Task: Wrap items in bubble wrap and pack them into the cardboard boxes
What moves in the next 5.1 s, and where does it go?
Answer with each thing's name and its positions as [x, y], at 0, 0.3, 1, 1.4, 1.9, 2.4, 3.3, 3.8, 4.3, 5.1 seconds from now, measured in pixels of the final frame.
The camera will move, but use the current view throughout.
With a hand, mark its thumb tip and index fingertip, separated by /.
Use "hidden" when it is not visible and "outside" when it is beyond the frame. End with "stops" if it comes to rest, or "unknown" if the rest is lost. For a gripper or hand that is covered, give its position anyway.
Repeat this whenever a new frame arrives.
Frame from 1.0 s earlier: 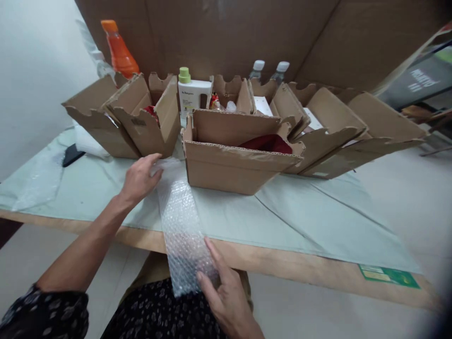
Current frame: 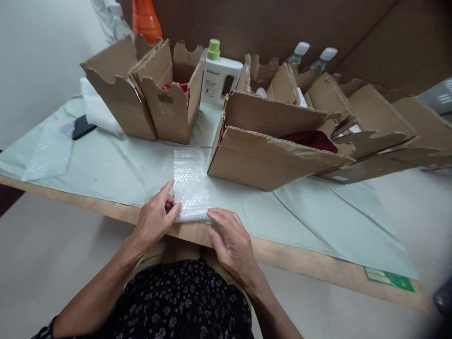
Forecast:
clear bubble wrap sheet: [191, 188] [190, 188] [191, 198] [190, 204] [190, 200] [187, 199] [220, 237] [275, 243] [336, 125] [257, 161]
cardboard box with dark red packets: [272, 146] [272, 146] [272, 146] [272, 146] [272, 146] [272, 146] [272, 146] [279, 150] [275, 155] [272, 154]
left hand: [177, 202]/[174, 181] [174, 202]/[173, 182] [175, 215]/[178, 205] [175, 226]/[182, 217] [180, 214]/[183, 200] [178, 196]/[175, 185] [213, 239]/[224, 207] [233, 152]/[243, 142] [234, 162]/[240, 156] [236, 162]/[240, 158]
right hand: [214, 229]/[204, 214] [205, 217]/[193, 210] [206, 226]/[199, 215] [196, 222]/[185, 216] [199, 218]/[190, 208] [196, 214]/[191, 200] [228, 236]/[223, 226] [301, 242]/[287, 237] [342, 140]/[339, 129] [281, 161]/[277, 163]

